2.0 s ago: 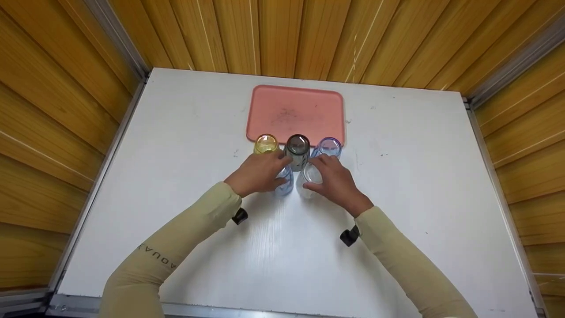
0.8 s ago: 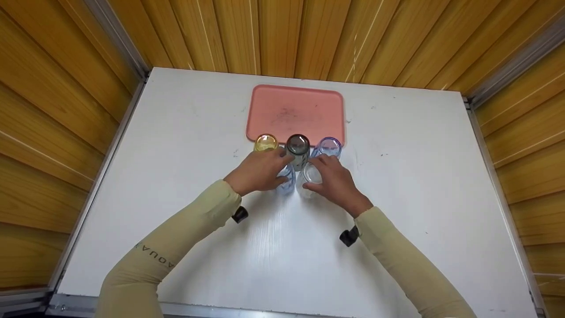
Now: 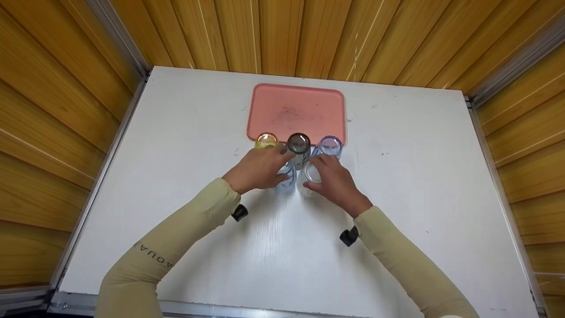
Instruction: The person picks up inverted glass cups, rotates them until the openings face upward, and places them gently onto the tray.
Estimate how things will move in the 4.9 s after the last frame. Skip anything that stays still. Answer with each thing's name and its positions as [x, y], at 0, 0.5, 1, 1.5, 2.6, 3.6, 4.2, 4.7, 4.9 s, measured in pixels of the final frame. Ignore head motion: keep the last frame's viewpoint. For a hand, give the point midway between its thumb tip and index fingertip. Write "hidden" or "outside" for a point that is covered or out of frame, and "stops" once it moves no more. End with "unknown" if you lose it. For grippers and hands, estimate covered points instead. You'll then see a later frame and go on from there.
right hand: [311, 175] [311, 175] [310, 176] [307, 177] [303, 174] [300, 174] stops

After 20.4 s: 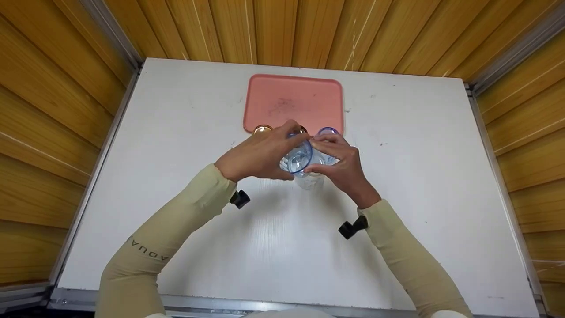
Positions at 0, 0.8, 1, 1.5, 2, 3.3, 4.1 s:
light blue glass cup: [295, 154] [292, 149] [291, 144] [288, 135] [286, 125] [277, 111] [273, 107]
left hand: [308, 162] [303, 157] [302, 151] [299, 140] [298, 130] [290, 114] [285, 110]
right hand: [313, 157] [314, 150] [314, 151] [312, 157] [311, 163] [313, 167] [313, 169]

